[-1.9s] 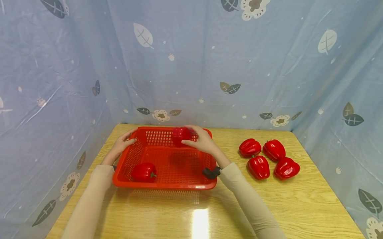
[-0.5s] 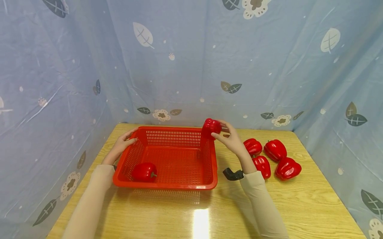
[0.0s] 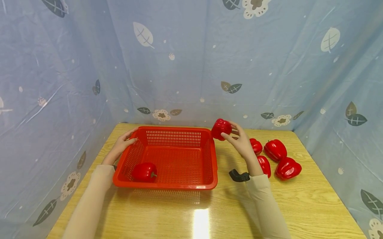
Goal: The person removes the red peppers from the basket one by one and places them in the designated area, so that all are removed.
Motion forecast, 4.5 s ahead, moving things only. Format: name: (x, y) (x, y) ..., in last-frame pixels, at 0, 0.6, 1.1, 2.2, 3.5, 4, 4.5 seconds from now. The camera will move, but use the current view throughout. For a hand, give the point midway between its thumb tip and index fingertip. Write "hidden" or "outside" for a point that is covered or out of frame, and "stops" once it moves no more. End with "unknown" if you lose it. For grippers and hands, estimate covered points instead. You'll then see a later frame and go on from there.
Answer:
red bell pepper: (221, 129) (227, 136) (227, 142) (227, 146) stops
right hand: (227, 128) (232, 135) (232, 139) (231, 145) (232, 143) (232, 139) (230, 133)

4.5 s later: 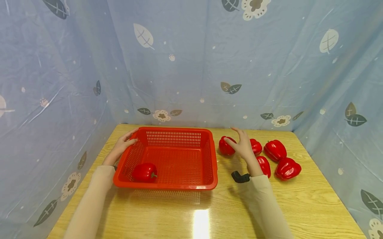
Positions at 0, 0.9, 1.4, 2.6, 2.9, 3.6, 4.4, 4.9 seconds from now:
right hand: (229, 134) (219, 126) (210, 126) (183, 134) (177, 138) (166, 146) (155, 155) (149, 159)

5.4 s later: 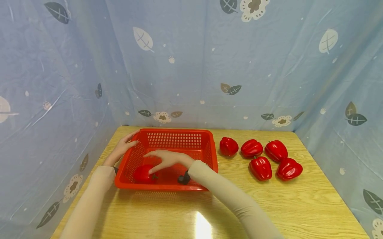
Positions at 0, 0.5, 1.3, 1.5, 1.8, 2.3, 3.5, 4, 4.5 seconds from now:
red bell pepper: (145, 174) (145, 174) (146, 174) (146, 174) (145, 172) (144, 170) (151, 160) (159, 156) (168, 153)

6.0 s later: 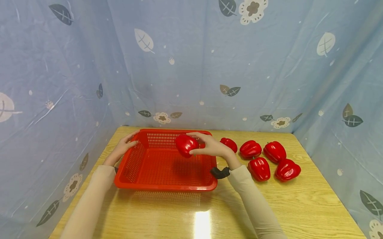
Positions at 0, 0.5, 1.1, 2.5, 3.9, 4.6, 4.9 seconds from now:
red bell pepper: (187, 145) (194, 143) (202, 140) (226, 141) (234, 155) (233, 165) (231, 167)
right hand: (189, 145) (197, 142) (206, 139) (231, 140) (240, 157) (237, 166) (236, 167)

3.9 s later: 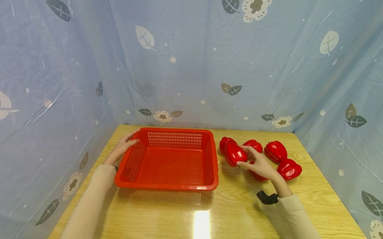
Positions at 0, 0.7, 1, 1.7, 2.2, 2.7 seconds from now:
red bell pepper: (236, 155) (234, 165) stops
right hand: (241, 156) (238, 165) (237, 167) (236, 167) (238, 166) (238, 162)

